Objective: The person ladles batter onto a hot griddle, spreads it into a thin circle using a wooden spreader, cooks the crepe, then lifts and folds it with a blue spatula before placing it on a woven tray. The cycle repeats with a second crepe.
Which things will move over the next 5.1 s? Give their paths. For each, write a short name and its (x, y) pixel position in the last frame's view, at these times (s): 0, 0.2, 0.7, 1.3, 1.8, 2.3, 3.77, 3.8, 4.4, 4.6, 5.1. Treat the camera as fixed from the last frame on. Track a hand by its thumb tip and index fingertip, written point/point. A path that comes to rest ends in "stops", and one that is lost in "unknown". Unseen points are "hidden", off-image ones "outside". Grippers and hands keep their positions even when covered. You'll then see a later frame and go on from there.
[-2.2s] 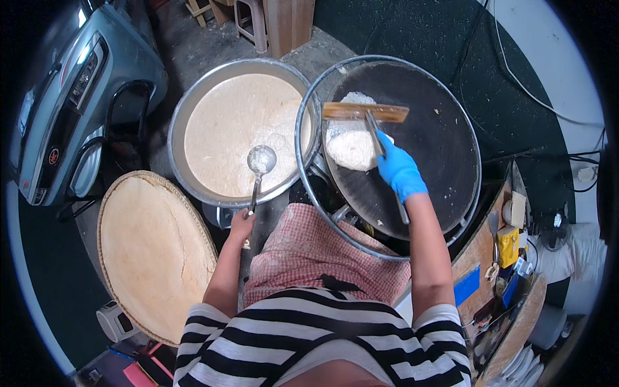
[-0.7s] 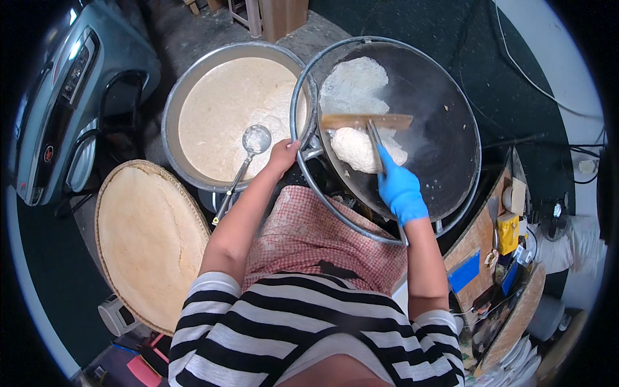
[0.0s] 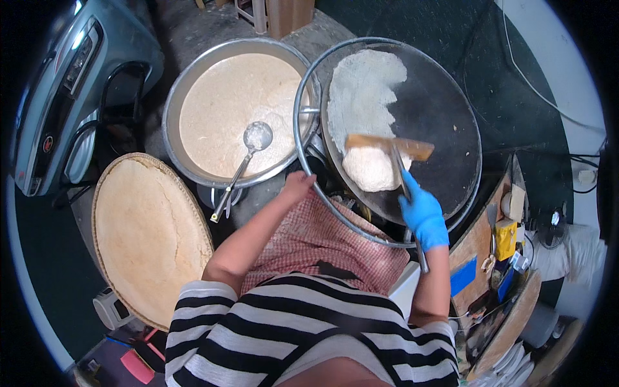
wooden T-shaped spreader with metal handle: (396, 157) (370, 137) (380, 151) (400, 165) (395, 153) (381, 138) (380, 152) (386, 157) (386, 139) (374, 143) (388, 153)
left hand: (315, 176)/(314, 183) (308, 165)/(309, 173) (320, 187)/(320, 193) (311, 189)/(315, 194) (311, 167)/(312, 176) (324, 196)/(326, 201) (301, 171)/(304, 176) (300, 177)/(304, 182) (310, 169)/(311, 174) (296, 160)/(298, 166) (317, 181)/(316, 187)
right hand: (403, 196)/(403, 167) (383, 184)/(381, 157) (392, 202)/(390, 172) (411, 209)/(411, 180) (406, 196)/(405, 167) (393, 182)/(393, 155) (395, 196)/(392, 168) (400, 204)/(397, 175) (399, 181)/(398, 155) (390, 192)/(387, 163) (403, 200)/(399, 171)

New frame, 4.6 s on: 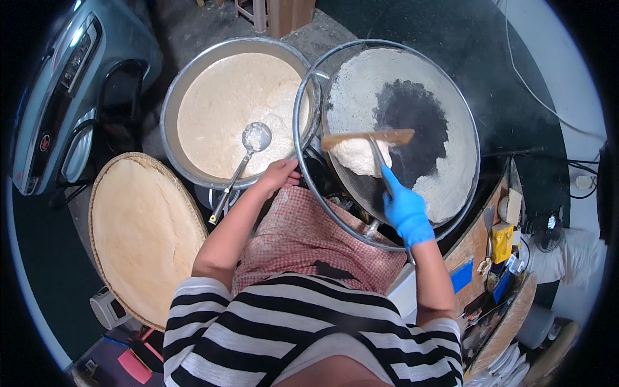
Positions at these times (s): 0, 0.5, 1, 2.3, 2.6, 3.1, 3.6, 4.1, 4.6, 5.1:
wooden T-shaped spreader with metal handle: (374, 147) (387, 157) (386, 148) (410, 123) (407, 120) (419, 142) (413, 137) (401, 122) (400, 127) (409, 135)
left hand: (295, 161)/(297, 168) (315, 183)/(314, 189) (314, 185)/(315, 192) (292, 181)/(300, 187) (315, 203)/(322, 210) (301, 172)/(303, 178) (311, 195)/(313, 199) (293, 145)/(296, 152) (317, 196)/(316, 203) (293, 166)/(296, 174)
right hand: (389, 196)/(386, 167) (402, 204)/(398, 175) (398, 195)/(397, 166) (432, 152)/(428, 133) (425, 156)/(424, 137) (434, 171)/(432, 154) (430, 173)/(430, 155) (421, 161)/(420, 144) (418, 167)/(417, 147) (430, 172)/(428, 153)

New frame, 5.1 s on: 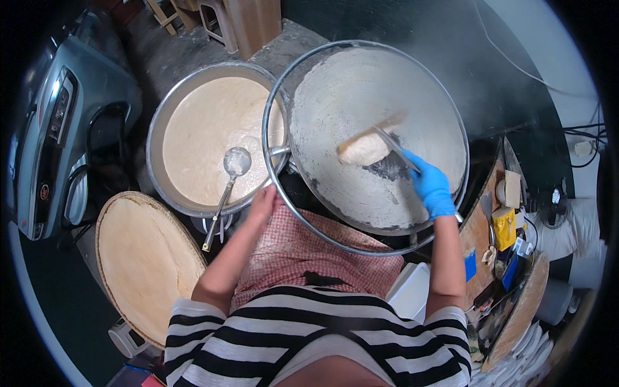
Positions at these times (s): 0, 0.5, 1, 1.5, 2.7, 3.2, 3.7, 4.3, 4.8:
wooden T-shaped spreader with metal handle: (383, 136) (384, 141) (368, 133) (377, 112) (383, 181) (361, 168) (301, 153) (318, 188) (277, 176)
blue flat spatula: (469, 266) (469, 266) (469, 266) (469, 266) (469, 266) (469, 266) (469, 266) (469, 266) (456, 262)
left hand: (274, 186)/(279, 193) (285, 193)/(288, 197) (276, 202)/(283, 204) (291, 220)/(297, 224) (317, 230)/(321, 231) (312, 222)/(314, 225) (301, 208)/(302, 218) (336, 223)/(336, 223) (296, 223)/(297, 213)
right hand: (412, 171)/(406, 152) (413, 169)/(406, 152) (404, 162)/(399, 148) (414, 114)/(407, 107) (393, 237)/(399, 220) (394, 165)/(395, 166) (338, 177)/(338, 180) (401, 253)/(418, 241) (450, 272)/(461, 279)

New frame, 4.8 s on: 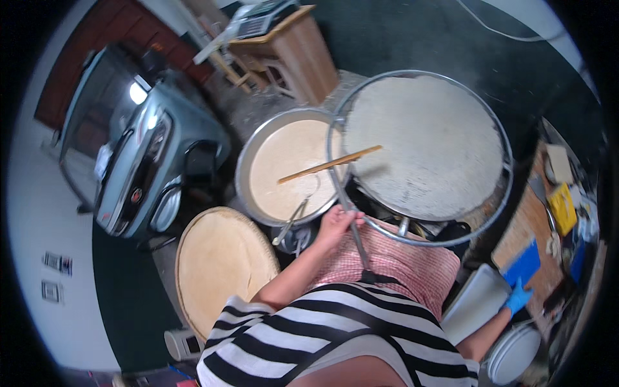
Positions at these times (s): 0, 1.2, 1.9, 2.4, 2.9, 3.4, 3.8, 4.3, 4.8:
wooden T-shaped spreader with metal handle: (334, 174) (342, 175) (307, 185) (311, 184) (314, 153) (393, 165) (381, 162) (340, 171) (336, 171)
blue flat spatula: (522, 265) (422, 173) (388, 99) (384, 97) (385, 126) (426, 194) (438, 210) (434, 205) (405, 201)
left hand: (351, 212)/(353, 206) (327, 197)/(340, 212) (298, 207)/(314, 216) (302, 207)/(319, 216) (308, 188)/(325, 195) (372, 202)/(382, 215) (355, 204)/(370, 216) (326, 212)/(340, 220) (325, 211)/(338, 219)
right hand: (519, 278)/(530, 286) (435, 175)/(426, 170) (392, 105)/(387, 100) (397, 102)/(391, 98) (409, 139)/(392, 126) (452, 219)/(435, 191) (454, 230)/(447, 208) (448, 228)/(442, 205) (419, 220)/(413, 201)

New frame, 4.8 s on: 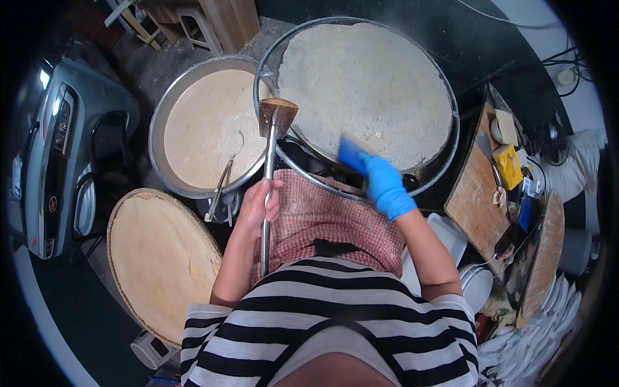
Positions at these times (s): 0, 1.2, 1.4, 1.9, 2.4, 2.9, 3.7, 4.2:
wooden T-shaped spreader with metal handle: (274, 128) (300, 125) (295, 126) (284, 126) (273, 120) (275, 118) (248, 121) (253, 121)
blue flat spatula: (355, 157) (373, 181) (374, 180) (411, 160) (424, 160) (372, 190) (442, 131) (390, 189)
left hand: (266, 177)/(281, 184) (284, 172)/(298, 181) (279, 174)/(294, 182) (269, 173)/(285, 181) (269, 172)/(281, 176) (272, 171)/(284, 173) (267, 169)/(267, 175) (271, 169)/(273, 176)
right hand: (370, 176)/(361, 156) (378, 203)/(372, 181) (387, 197)/(381, 177) (421, 180)/(407, 154) (433, 183)/(429, 165) (381, 213)/(375, 191) (452, 148)/(447, 134) (398, 206)/(391, 187)

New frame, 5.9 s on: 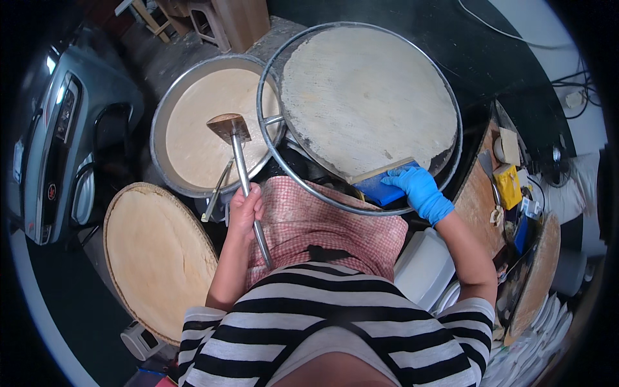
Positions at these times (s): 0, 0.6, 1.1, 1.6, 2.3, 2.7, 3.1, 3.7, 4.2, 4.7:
wooden T-shaped spreader with metal handle: (235, 138) (248, 135) (240, 136) (235, 136) (238, 136) (236, 137) (239, 135) (239, 135) (244, 134) (237, 137)
blue flat spatula: (384, 184) (387, 187) (367, 175) (373, 193) (400, 188) (381, 191) (359, 178) (445, 173) (412, 174) (384, 145)
right hand: (392, 184)/(385, 178) (393, 201)/(388, 186) (377, 199)/(374, 180) (379, 212)/(383, 196) (408, 205)/(412, 197) (396, 211)/(392, 197) (376, 200)/(372, 189) (443, 191)/(448, 181) (423, 192)/(422, 175) (397, 165)/(390, 146)

